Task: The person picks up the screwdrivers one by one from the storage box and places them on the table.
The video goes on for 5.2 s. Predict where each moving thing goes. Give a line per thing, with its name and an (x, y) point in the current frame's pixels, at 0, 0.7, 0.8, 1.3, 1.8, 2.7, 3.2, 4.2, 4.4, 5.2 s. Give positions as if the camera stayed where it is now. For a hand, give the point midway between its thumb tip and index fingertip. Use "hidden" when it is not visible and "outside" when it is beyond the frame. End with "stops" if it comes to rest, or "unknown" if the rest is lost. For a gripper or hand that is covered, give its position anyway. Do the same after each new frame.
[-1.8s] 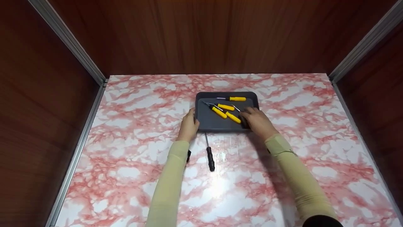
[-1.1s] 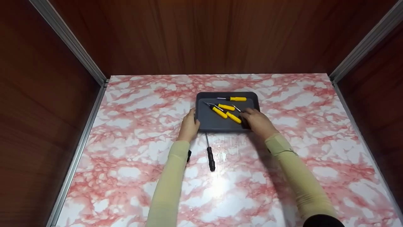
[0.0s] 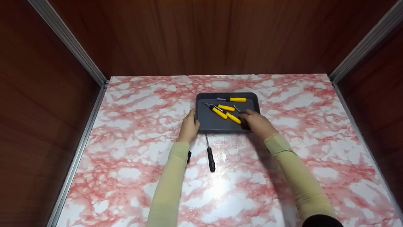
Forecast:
right hand: (244, 116) (246, 116) (246, 116) (248, 115) (249, 115) (251, 114) (251, 114) (255, 115) stops

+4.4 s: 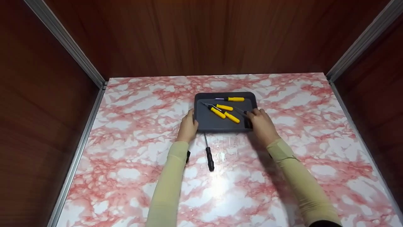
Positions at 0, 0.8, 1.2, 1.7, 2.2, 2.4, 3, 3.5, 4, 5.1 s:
yellow-handled screwdriver: (246, 113) (247, 114) (246, 115) (246, 118) (246, 118) (245, 119) (242, 123) (240, 126) (239, 128) (231, 137)
right hand: (253, 114) (254, 115) (253, 117) (253, 120) (254, 121) (253, 122) (248, 126) (247, 128) (246, 130) (238, 139)

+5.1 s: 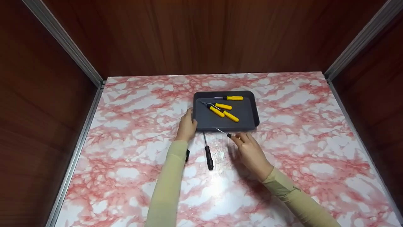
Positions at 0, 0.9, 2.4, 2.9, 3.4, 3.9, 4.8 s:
yellow-handled screwdriver: (230, 136) (227, 143) (223, 146) stops
right hand: (238, 138) (235, 144) (229, 148) (229, 146) (226, 147) (225, 148) (226, 154)

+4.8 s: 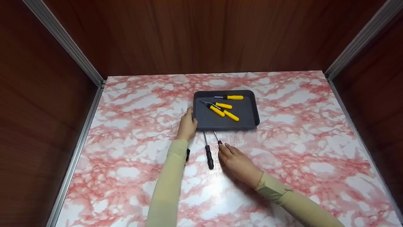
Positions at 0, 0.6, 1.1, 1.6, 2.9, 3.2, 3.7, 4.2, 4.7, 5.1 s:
right hand: (227, 153) (225, 153) (224, 153) (223, 154) (223, 153) (225, 148) (228, 142) (223, 141) (225, 137) (227, 133)

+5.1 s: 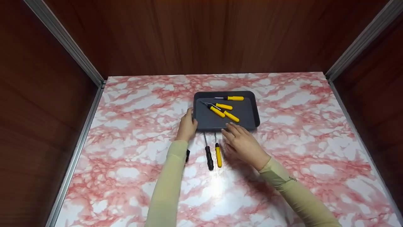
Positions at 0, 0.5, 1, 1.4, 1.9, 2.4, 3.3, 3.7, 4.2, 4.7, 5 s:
right hand: (227, 135) (228, 132) (230, 130) (232, 126) (233, 121) (234, 117) (233, 116) stops

